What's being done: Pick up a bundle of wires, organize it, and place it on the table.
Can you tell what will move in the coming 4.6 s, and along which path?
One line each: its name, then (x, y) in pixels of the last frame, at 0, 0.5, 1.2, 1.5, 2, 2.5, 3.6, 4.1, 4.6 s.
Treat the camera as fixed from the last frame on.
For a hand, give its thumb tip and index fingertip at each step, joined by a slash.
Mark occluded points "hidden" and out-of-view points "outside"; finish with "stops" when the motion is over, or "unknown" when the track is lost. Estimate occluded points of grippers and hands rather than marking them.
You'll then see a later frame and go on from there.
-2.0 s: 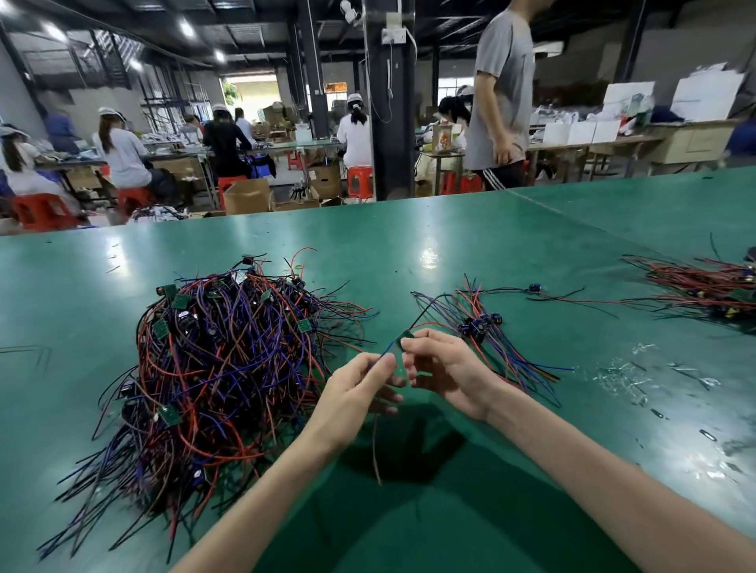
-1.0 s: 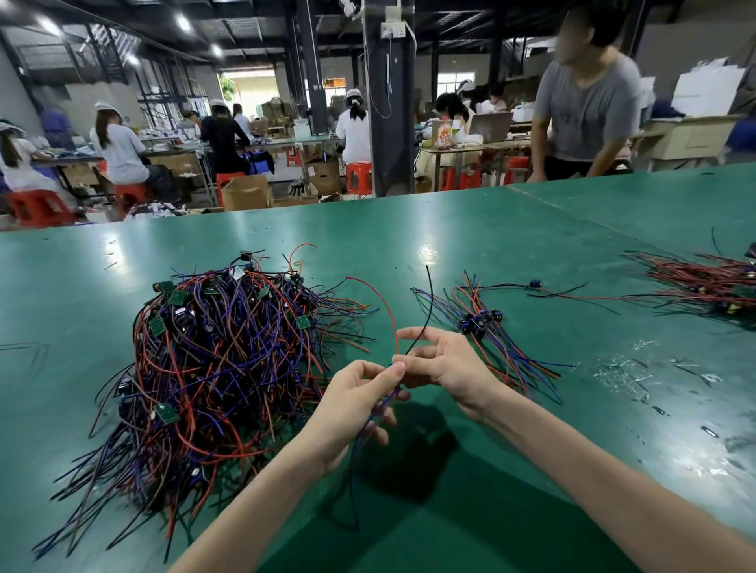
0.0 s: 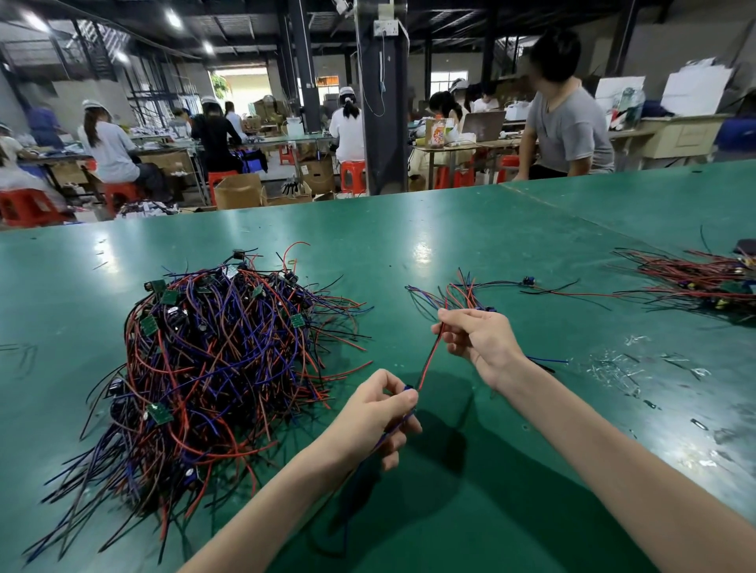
small circuit board with red, black and blue wires: (408, 391) (405, 405) (391, 393) (390, 394) (395, 403) (411, 409) (406, 412) (405, 403) (410, 406)
left hand: (414, 393)/(401, 399) (411, 396)/(414, 399) (395, 391)/(392, 403) (396, 392)/(389, 403) (400, 396)/(407, 406) (420, 402)/(424, 413) (417, 405)/(423, 418) (418, 396)/(421, 407) (423, 400)/(428, 412)
right hand: (435, 314)/(440, 318) (438, 306)/(439, 317) (428, 310)/(423, 322) (427, 309)/(424, 322) (435, 300)/(430, 324) (439, 324)/(453, 333) (434, 313)/(437, 322) (443, 300)/(448, 316) (439, 303)/(456, 320)

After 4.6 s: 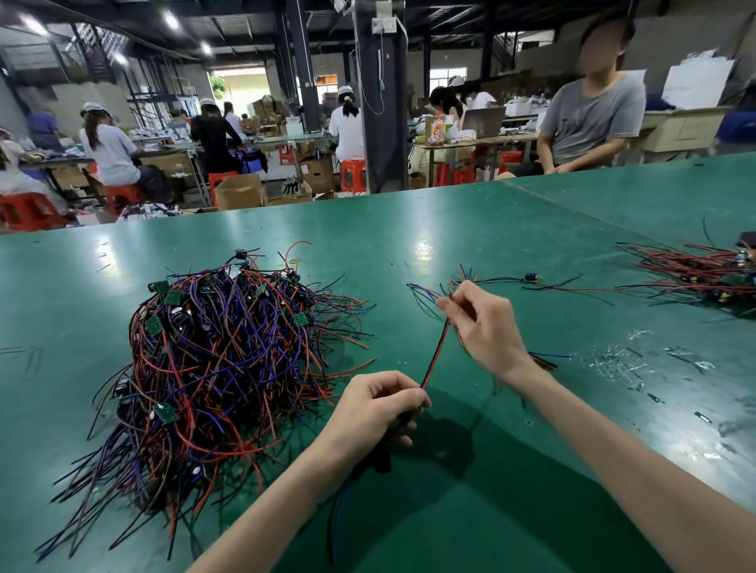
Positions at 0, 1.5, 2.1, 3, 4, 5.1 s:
small circuit board with red, black and blue wires: (413, 403) (392, 393) (390, 369) (398, 342) (420, 322) (443, 307)
left hand: (427, 396)/(431, 408) (401, 374)/(406, 385) (387, 351)/(391, 358) (393, 364)/(405, 372) (406, 381)/(402, 391) (421, 394)/(412, 400)
right hand: (441, 300)/(458, 316) (423, 309)/(411, 328) (385, 361)/(390, 353) (393, 361)/(391, 337) (408, 343)/(418, 323) (432, 324)/(444, 307)

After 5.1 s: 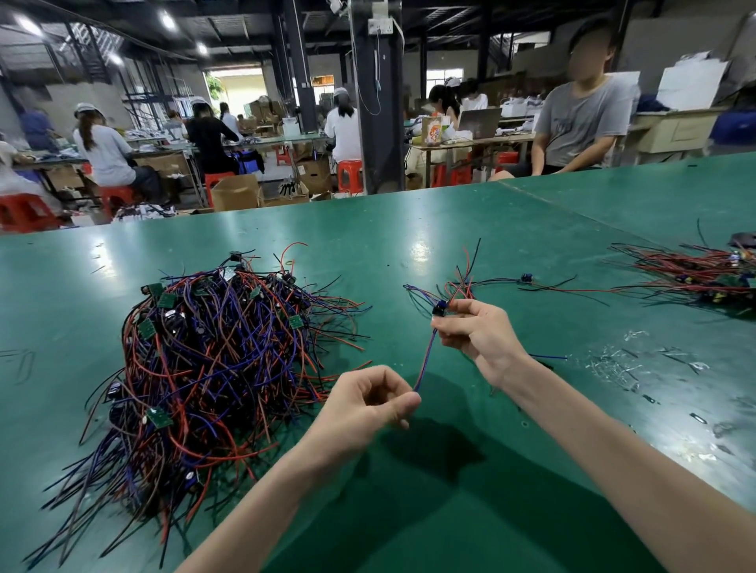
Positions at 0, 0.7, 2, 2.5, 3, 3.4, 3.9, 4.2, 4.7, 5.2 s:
small circuit board with red, black and blue wires: (439, 310) (432, 311) (459, 320) (457, 323) (456, 323) (456, 323) (456, 323) (456, 323) (456, 323) hidden
small circuit board with red and black wires: (235, 256) (235, 256) (235, 256) (235, 256) (235, 256) (235, 256) (238, 256) (245, 231) (335, 251) (392, 340)
left hand: (418, 397)/(408, 403) (397, 414)/(387, 428) (413, 400)/(411, 423) (412, 407)/(411, 424) (399, 390)/(399, 401) (215, 259)/(219, 242) (251, 255)/(246, 257) (255, 239)/(247, 226) (328, 262)/(334, 248) (389, 352)/(385, 332)
right hand: (428, 326)/(440, 308) (423, 328)/(436, 313) (468, 324)/(471, 314) (470, 321)/(463, 314) (412, 339)/(414, 343) (395, 355)/(399, 361) (397, 355)/(401, 362) (397, 355)/(400, 361) (401, 343)/(397, 348) (394, 327)/(391, 327)

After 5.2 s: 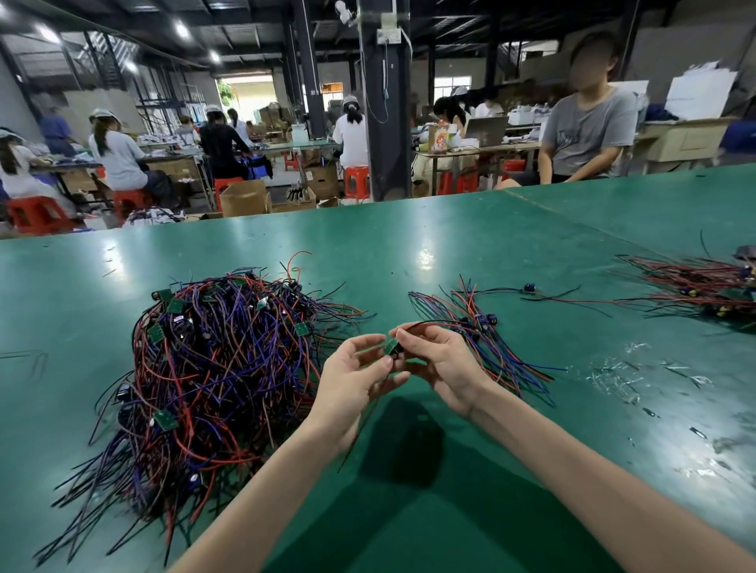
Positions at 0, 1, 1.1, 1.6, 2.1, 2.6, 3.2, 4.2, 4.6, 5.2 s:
small circuit board with red and black wires: (393, 348) (412, 352) (417, 357) (418, 349) (455, 326) (552, 310) (543, 288) stops
small circuit board with red, black and blue wires: hidden hidden hidden hidden hidden hidden hidden (218, 285) (223, 188) (373, 331)
left hand: (390, 360)/(386, 341) (388, 361)/(390, 373) (389, 365)/(390, 374) (406, 386)/(402, 384) (431, 416)/(429, 401) (428, 408)/(429, 399) (426, 403)/(429, 396) (261, 287)/(246, 300) (220, 189)/(201, 188) (369, 331)/(384, 340)
right hand: (395, 335)/(392, 336) (398, 338)/(405, 325) (402, 347)/(417, 334) (403, 341)/(416, 336) (446, 308)/(454, 309) (559, 319)/(552, 304) (514, 303)/(514, 303) (403, 362)/(400, 368) (406, 359)/(402, 366) (388, 344)/(376, 346)

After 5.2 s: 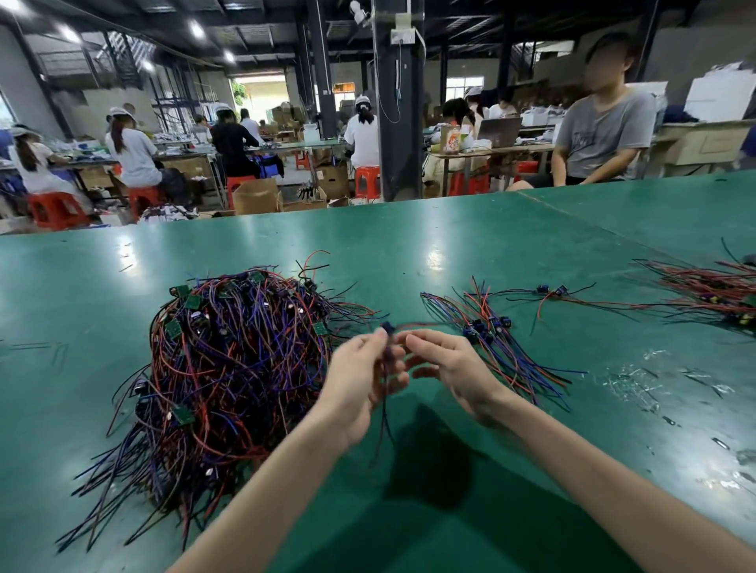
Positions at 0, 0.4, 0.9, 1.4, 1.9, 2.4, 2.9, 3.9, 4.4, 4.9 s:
small circuit board with red, black and blue wires: (387, 331) (410, 357) (415, 380) (411, 390) (411, 408) (417, 415) (432, 415) (401, 382) (406, 355) (406, 352)
left hand: (383, 331)/(399, 340) (410, 364)/(412, 378) (421, 365)/(436, 379) (414, 366)/(422, 382) (422, 388)/(419, 398) (426, 402)/(423, 410) (444, 397)/(443, 405) (404, 356)/(404, 359) (404, 369)/(412, 365) (403, 376)/(414, 383)
right hand: (402, 344)/(390, 346) (408, 343)/(408, 349) (404, 359)/(412, 359) (404, 353)/(416, 358) (422, 330)/(432, 340) (448, 313)/(456, 316) (464, 317)/(477, 324) (400, 357)/(398, 373) (401, 354)/(403, 351) (400, 370)/(400, 347)

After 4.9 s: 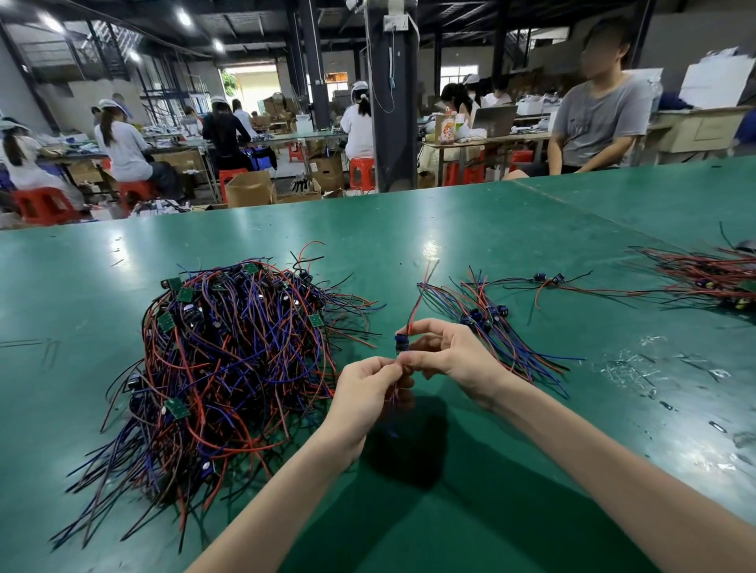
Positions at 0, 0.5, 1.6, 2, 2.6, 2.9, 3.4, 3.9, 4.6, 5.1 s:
small circuit board with red, black and blue wires: (403, 341) (412, 329) (442, 310) (448, 309) (448, 306) (456, 294) (452, 301) (473, 279) (472, 316) (472, 317)
left hand: (400, 366)/(412, 373) (415, 375)/(427, 377) (449, 386)/(472, 390) (452, 387)/(471, 411) (448, 405)/(442, 427) (450, 405)/(456, 424) (464, 409)/(477, 449) (457, 398)/(475, 428) (461, 409)/(478, 428) (458, 403)/(473, 421)
right hand: (397, 360)/(397, 337) (408, 347)/(409, 326) (436, 323)/(445, 307) (441, 321)/(451, 306) (441, 319)/(453, 303) (448, 307)/(460, 293) (448, 316)/(457, 301) (471, 288)/(469, 290) (479, 309)/(486, 311) (477, 312)/(486, 303)

